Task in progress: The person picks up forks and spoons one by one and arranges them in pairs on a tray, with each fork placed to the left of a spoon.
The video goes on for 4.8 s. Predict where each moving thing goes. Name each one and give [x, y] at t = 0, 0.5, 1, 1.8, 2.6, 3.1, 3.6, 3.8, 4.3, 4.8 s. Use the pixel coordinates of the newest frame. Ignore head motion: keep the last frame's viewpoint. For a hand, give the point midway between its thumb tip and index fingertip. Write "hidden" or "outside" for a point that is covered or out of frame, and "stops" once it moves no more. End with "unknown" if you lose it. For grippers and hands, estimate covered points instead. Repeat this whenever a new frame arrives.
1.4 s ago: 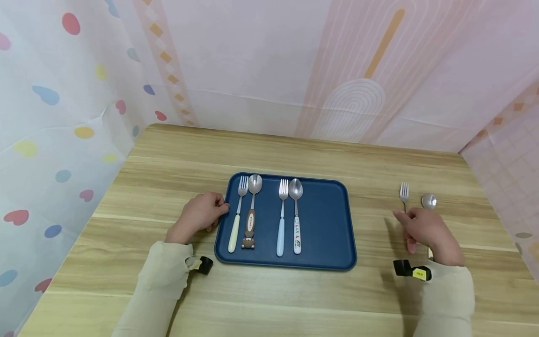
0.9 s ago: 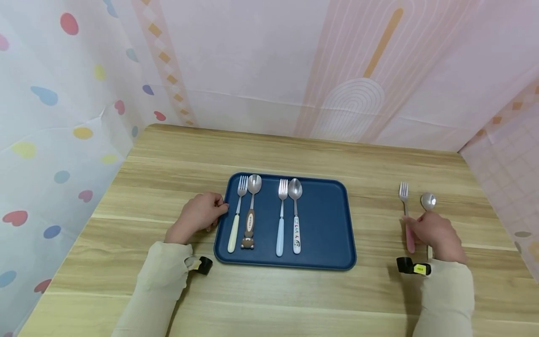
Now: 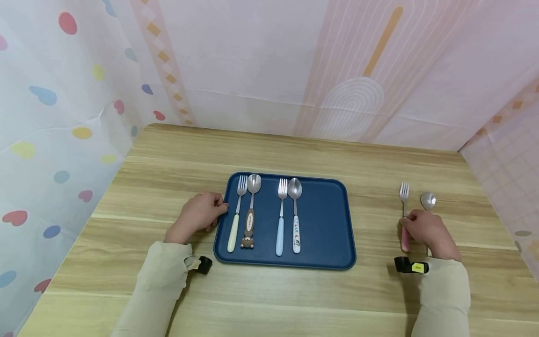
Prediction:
pink-handled fork: [404, 216] [401, 210] [377, 204] [335, 217] [323, 221] stops
right hand: [389, 225] [387, 217] [364, 213] [327, 227] [313, 233] [311, 231] [310, 229] [315, 227] [344, 213] [379, 210]

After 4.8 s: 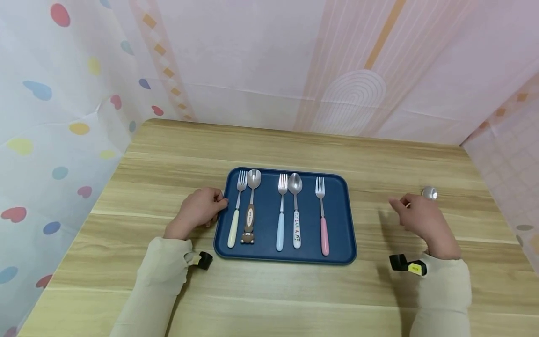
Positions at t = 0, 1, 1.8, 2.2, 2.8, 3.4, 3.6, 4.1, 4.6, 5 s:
spoon with slim cream handle: [430, 222] [430, 222] [430, 223] [429, 223] [429, 222] [426, 222] [423, 219] [406, 210] [393, 205] [375, 205]
right hand: [380, 205] [416, 221] [413, 219] [412, 218] [413, 218] [410, 217] [409, 214] [391, 206] [380, 202] [362, 202]

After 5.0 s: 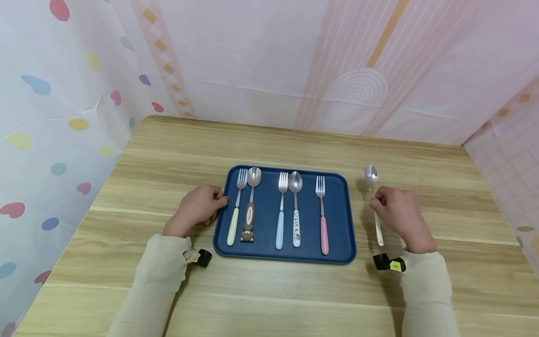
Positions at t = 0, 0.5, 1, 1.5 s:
spoon with slim cream handle: [376, 205] [351, 209] [340, 212] hidden
right hand: [362, 202] [338, 206] [328, 210] unknown

